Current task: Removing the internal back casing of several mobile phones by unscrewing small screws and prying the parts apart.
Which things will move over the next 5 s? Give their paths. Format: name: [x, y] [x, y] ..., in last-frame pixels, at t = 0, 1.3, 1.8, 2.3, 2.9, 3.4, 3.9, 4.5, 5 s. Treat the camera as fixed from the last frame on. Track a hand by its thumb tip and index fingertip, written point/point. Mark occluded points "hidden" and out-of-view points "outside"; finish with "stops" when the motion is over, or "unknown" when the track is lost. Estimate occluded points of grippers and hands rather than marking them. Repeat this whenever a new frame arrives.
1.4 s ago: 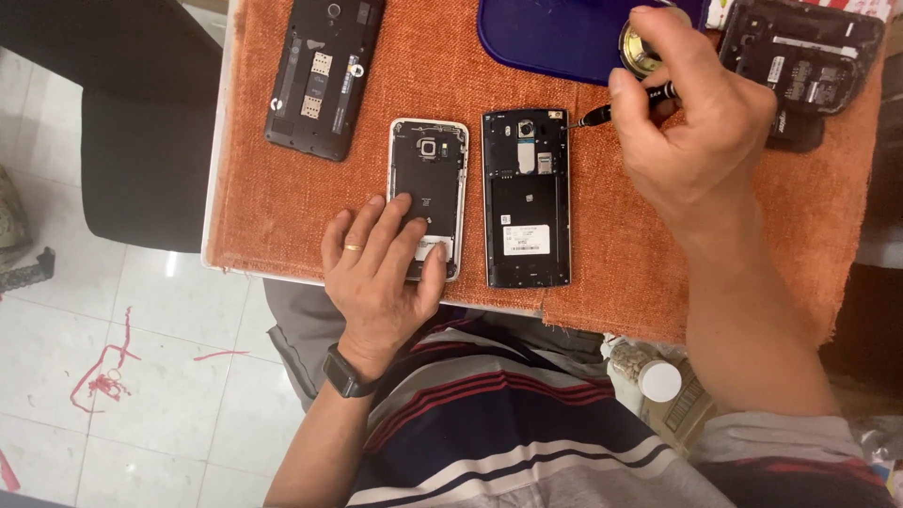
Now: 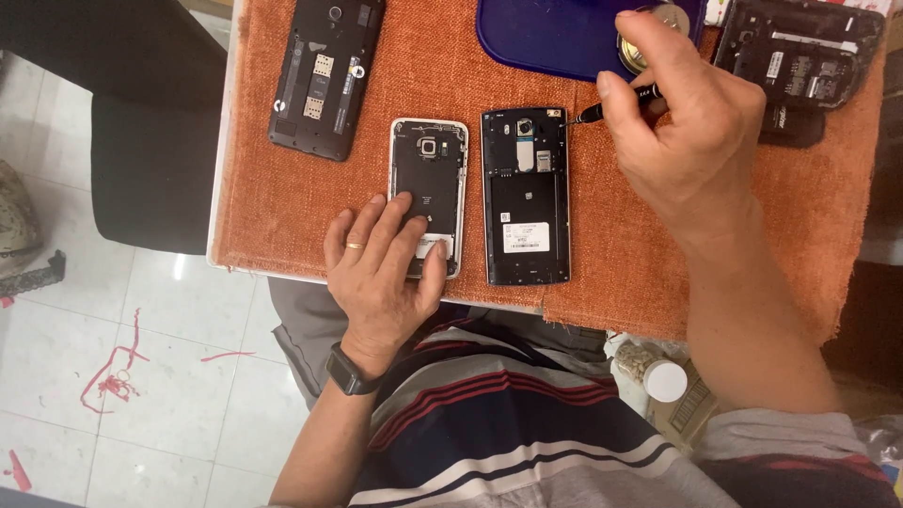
small black precision screwdriver: [639, 96] [627, 102] [616, 85] [609, 87] [607, 72] [610, 85] [601, 88] [609, 85] [601, 92]
left hand: [439, 237]/[426, 225] [439, 239]/[426, 226] [449, 240]/[431, 225] [551, 287]/[534, 258] stops
right hand: [615, 65]/[627, 22] [592, 70]/[607, 43] [600, 73]/[590, 26] [591, 68]/[574, 20] [576, 61]/[561, 35] [593, 79]/[563, 52] [597, 86]/[555, 53] [595, 82]/[567, 48] [595, 89]/[550, 55]

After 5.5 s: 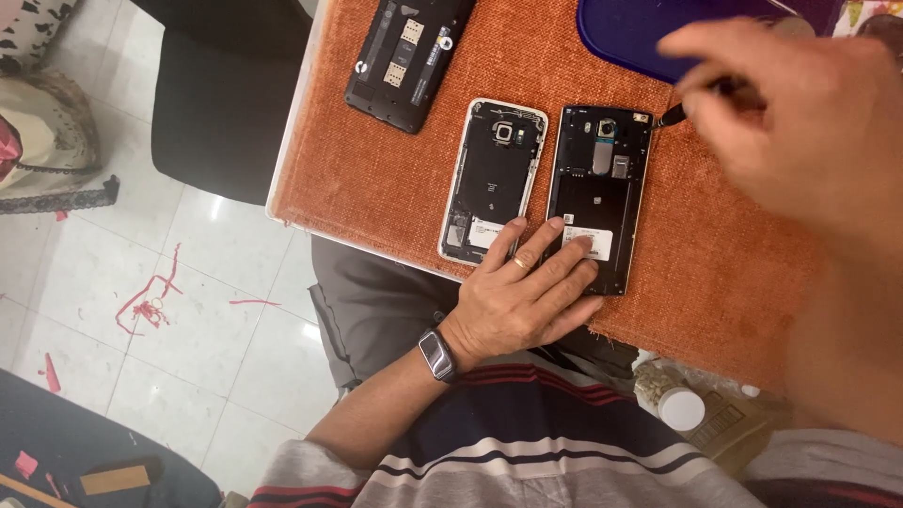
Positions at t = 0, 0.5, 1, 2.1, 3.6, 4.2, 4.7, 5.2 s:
small black precision screwdriver: [717, 89] [724, 81] [711, 98] [709, 95] [714, 92] [700, 98] [710, 95] [725, 86]
right hand: [702, 79]/[672, 43] [682, 74]/[671, 37] [698, 95]/[659, 52] [701, 86]/[651, 39] [697, 88]/[667, 38] [700, 94]/[650, 44] [703, 88]/[660, 45] [694, 83]/[673, 43]

